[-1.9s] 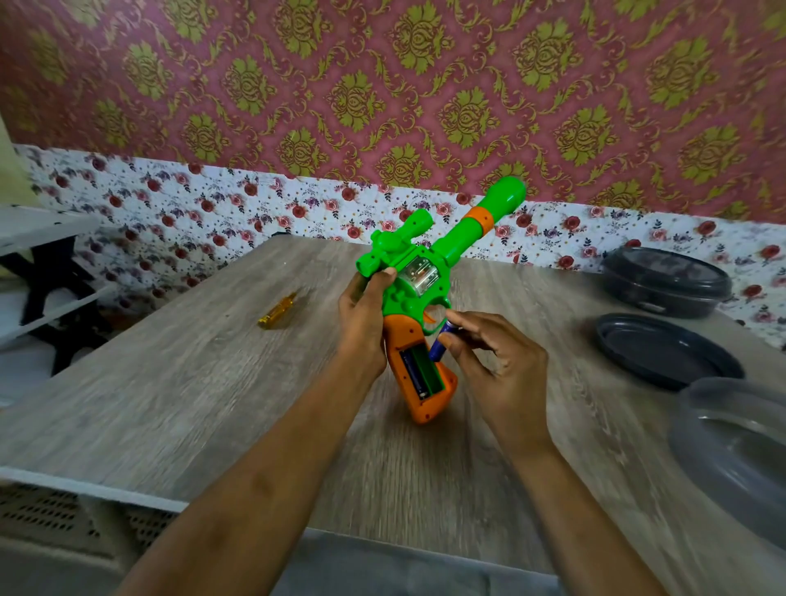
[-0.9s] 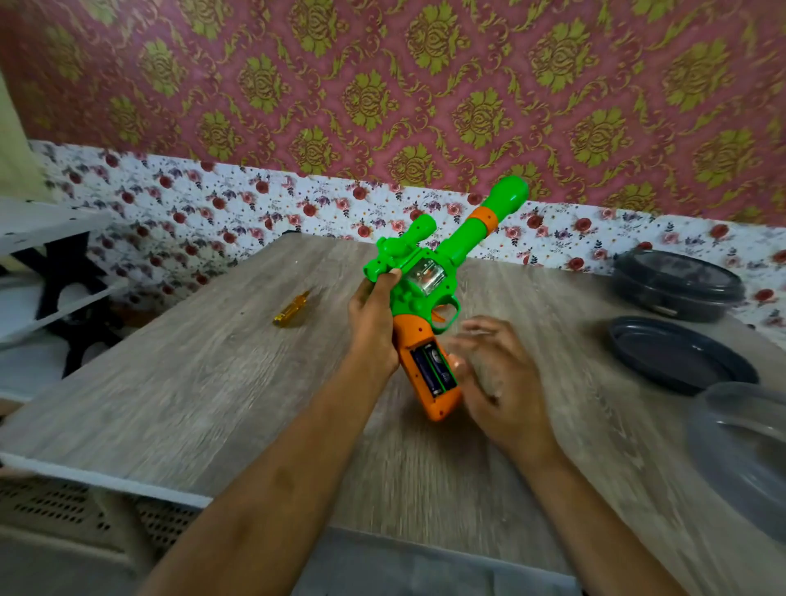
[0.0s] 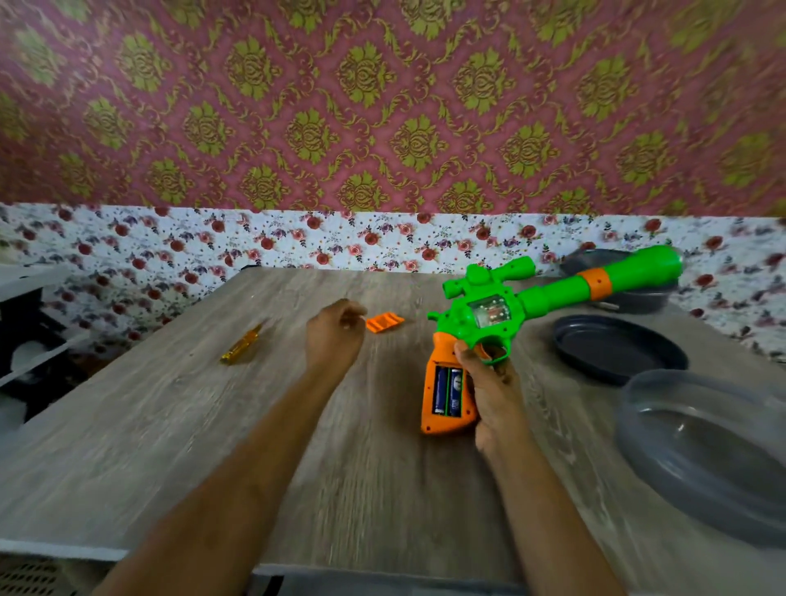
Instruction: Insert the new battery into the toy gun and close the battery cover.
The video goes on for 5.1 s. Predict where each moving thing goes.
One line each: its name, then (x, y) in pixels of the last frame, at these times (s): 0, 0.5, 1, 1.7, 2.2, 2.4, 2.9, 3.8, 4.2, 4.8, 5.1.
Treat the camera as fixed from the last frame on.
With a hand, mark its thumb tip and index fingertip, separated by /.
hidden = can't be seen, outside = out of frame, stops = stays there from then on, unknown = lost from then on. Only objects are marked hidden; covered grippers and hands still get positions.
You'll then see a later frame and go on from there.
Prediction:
green and orange toy gun: (489, 324) (493, 322) (486, 324) (478, 320) (482, 321) (472, 318) (469, 318) (453, 318) (453, 319) (457, 322) (459, 325)
blue AA battery: (456, 392) (456, 386) (448, 389) (443, 379) (443, 378) (439, 380) hidden hidden hidden hidden hidden
orange battery cover: (384, 322) (402, 324) (383, 345) (405, 376) (409, 376) (415, 379) (424, 384) (415, 383) (411, 382) (415, 383) (419, 382)
small metal screw: hidden hidden hidden (345, 344) (345, 344) (345, 344) (345, 344) (345, 344) (362, 348) (387, 355) (401, 358)
left hand: (354, 315)/(361, 306) (399, 329)/(392, 327) (367, 343)/(371, 326) (395, 369)/(394, 369) (398, 375)/(394, 370) (403, 378)/(402, 372) (414, 379)/(400, 381) (331, 330)/(337, 336) (336, 328)/(337, 326) (372, 340)/(375, 346) (400, 354)/(404, 354)
right hand: (450, 345)/(465, 333) (454, 343)/(467, 331) (445, 345)/(451, 331) (440, 343)/(447, 330) (441, 342)/(449, 329) (435, 343)/(443, 327) (440, 337)/(425, 329) (417, 360)/(423, 333) (413, 358)/(420, 338) (416, 361)/(422, 341) (421, 360)/(422, 341)

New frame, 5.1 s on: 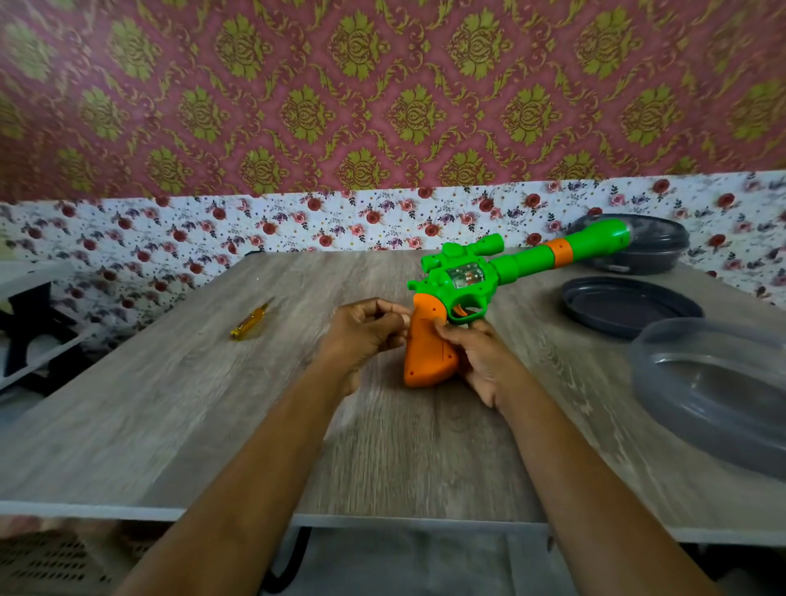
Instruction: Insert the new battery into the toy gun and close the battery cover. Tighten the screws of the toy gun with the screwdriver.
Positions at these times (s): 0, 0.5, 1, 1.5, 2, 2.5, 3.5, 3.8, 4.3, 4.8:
green and orange toy gun: (464, 288) (467, 291) (461, 289) (456, 289) (439, 284) (444, 279) (446, 282) (446, 281) (445, 280) (436, 269)
small metal screw: (407, 320) (414, 325) (412, 334) (409, 341) (399, 352) (403, 348) (400, 348) (401, 348) (401, 348) hidden
yellow screwdriver: (252, 320) (252, 320) (252, 320) (252, 320) (253, 315) (304, 285) (362, 318) (364, 319) (369, 320) (364, 312)
left hand: (405, 317)/(410, 316) (411, 323)/(414, 317) (409, 334)/(410, 322) (372, 321)/(378, 318) (250, 325)/(234, 323) (295, 256)/(284, 255) (358, 301)/(343, 259) (358, 302)/(343, 259) (362, 303)/(352, 261) (364, 306)/(342, 277)
right hand: (427, 324)/(427, 307) (429, 317)/(431, 312) (425, 323)/(427, 312) (424, 324)/(422, 310) (417, 333)/(415, 307) (417, 328)/(416, 299) (422, 329)/(418, 299) (422, 329)/(417, 301) (418, 329)/(416, 299) (412, 327)/(412, 292)

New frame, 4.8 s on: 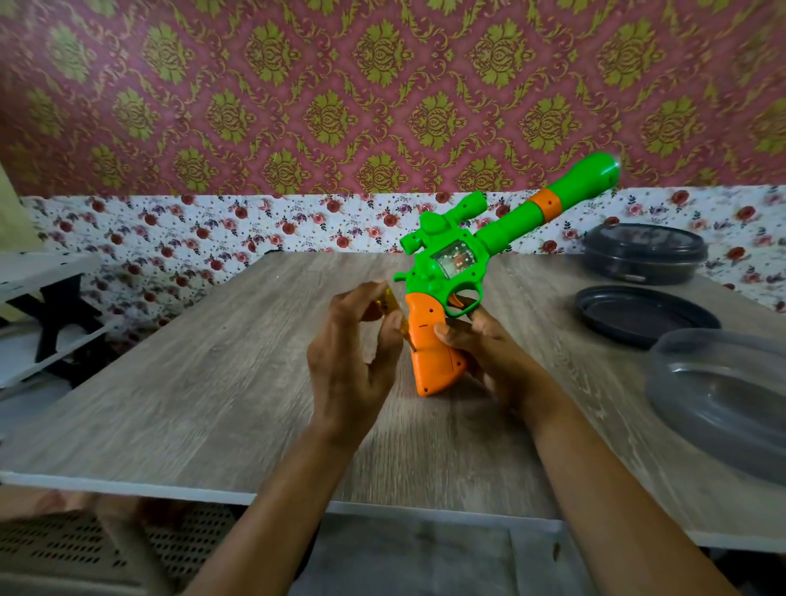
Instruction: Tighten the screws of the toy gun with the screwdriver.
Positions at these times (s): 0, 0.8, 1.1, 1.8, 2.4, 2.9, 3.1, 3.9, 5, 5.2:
yellow screwdriver: (394, 311) (402, 318) (402, 315) (394, 314) (402, 330) (398, 321) stops
left hand: (392, 306)/(373, 278) (407, 306)/(403, 282) (390, 308)/(391, 264) (391, 304)/(390, 273) (393, 305)/(396, 286) (387, 305)/(389, 278) (389, 308)/(386, 267) (386, 312)/(396, 277) (403, 307)/(407, 288) (379, 309)/(394, 281)

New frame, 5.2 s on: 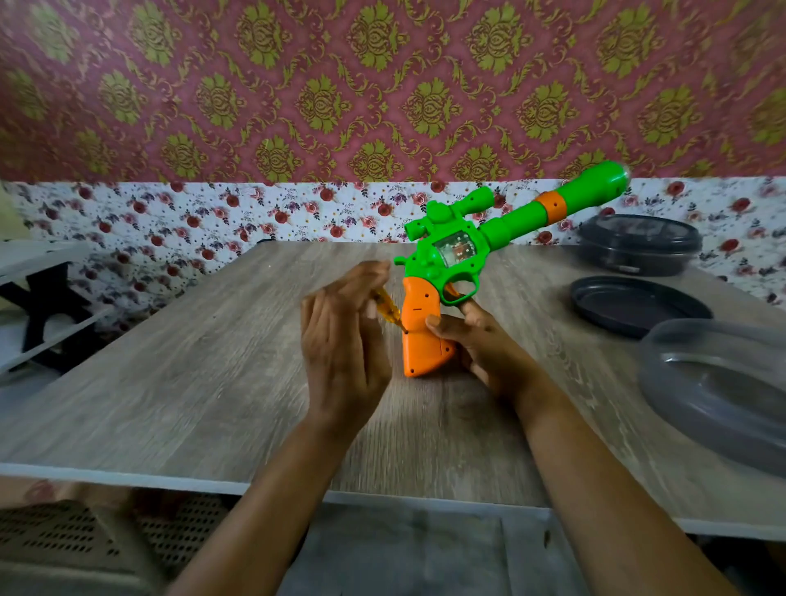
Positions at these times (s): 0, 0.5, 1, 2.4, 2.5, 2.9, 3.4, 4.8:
left hand: (368, 296)/(383, 267) (366, 295)/(375, 246) (374, 296)/(385, 257) (370, 295)/(378, 254) (379, 296)/(384, 256) (373, 296)/(379, 253) (375, 296)/(377, 249) (372, 289)/(378, 259)

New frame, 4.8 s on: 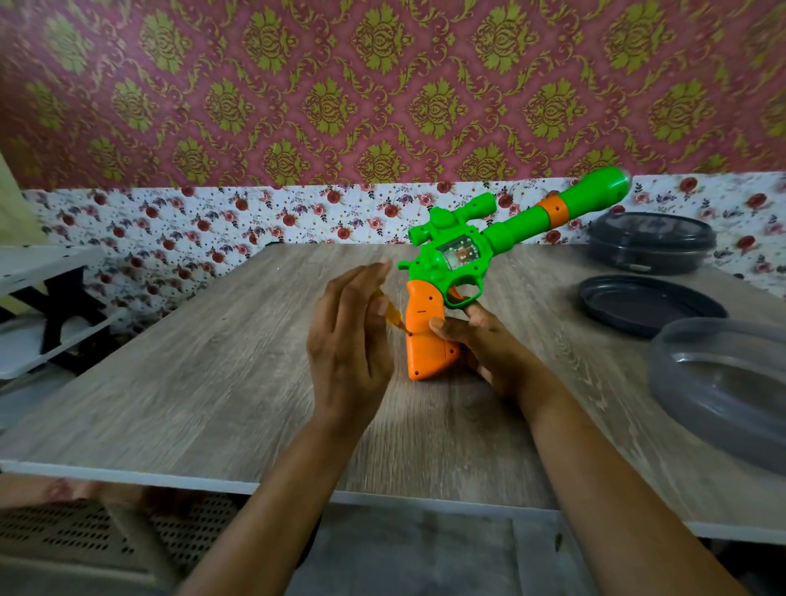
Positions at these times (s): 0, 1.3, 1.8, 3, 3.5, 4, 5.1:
left hand: (377, 290)/(383, 260) (390, 295)/(391, 259) (384, 292)/(389, 255) (369, 293)/(370, 245) (385, 295)/(383, 247) (364, 289)/(369, 248) (384, 294)/(376, 246)

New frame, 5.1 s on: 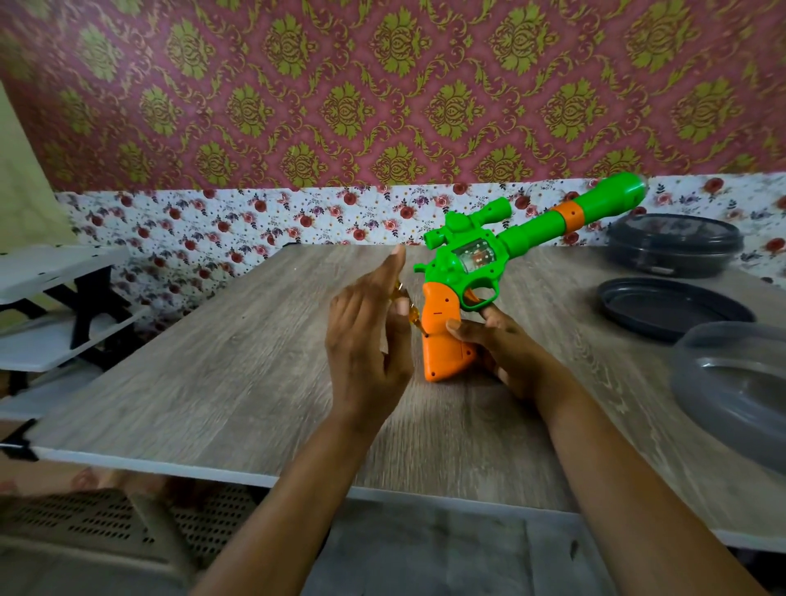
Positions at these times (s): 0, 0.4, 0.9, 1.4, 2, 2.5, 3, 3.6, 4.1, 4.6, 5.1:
left hand: (403, 295)/(395, 247) (397, 291)/(389, 244) (409, 298)/(409, 262) (396, 296)/(390, 245) (421, 296)/(423, 269) (413, 294)/(408, 259) (402, 290)/(394, 243) (380, 287)/(377, 249) (379, 293)/(397, 257) (390, 291)/(400, 268) (388, 291)/(384, 260)

